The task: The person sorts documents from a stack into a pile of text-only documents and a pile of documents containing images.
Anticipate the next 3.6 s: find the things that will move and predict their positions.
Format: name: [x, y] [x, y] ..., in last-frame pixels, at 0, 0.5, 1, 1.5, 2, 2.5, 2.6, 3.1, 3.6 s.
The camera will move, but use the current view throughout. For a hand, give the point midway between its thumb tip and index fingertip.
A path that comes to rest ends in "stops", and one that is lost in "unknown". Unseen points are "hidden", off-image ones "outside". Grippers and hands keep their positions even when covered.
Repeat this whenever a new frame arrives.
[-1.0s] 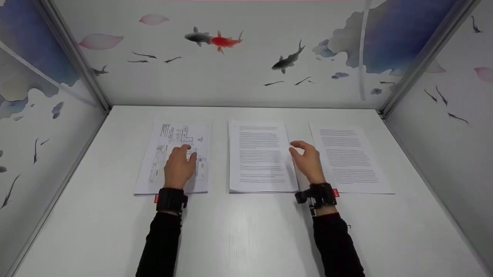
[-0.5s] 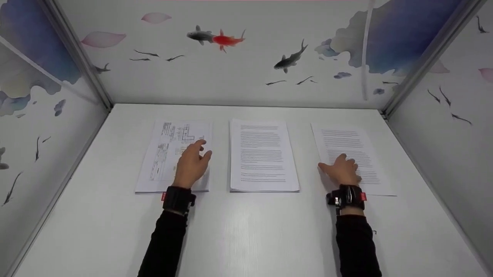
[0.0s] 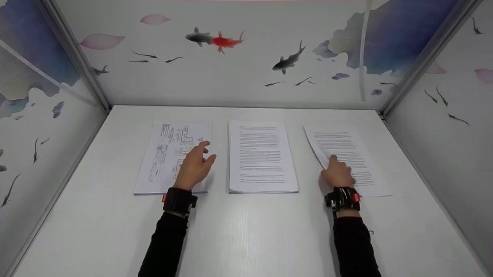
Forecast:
white sheet of printed text: [346, 158] [323, 146] [315, 141] [275, 125] [249, 144] [238, 144] [242, 146] [250, 145] [261, 144]
left hand: [218, 149] [233, 154] [252, 158] [262, 155] [252, 146] [233, 141] [233, 141] [237, 143] [238, 163]
right hand: [332, 165] [336, 156] [329, 150] [294, 147] [255, 163] [278, 151] [279, 152] [285, 149] [292, 147]

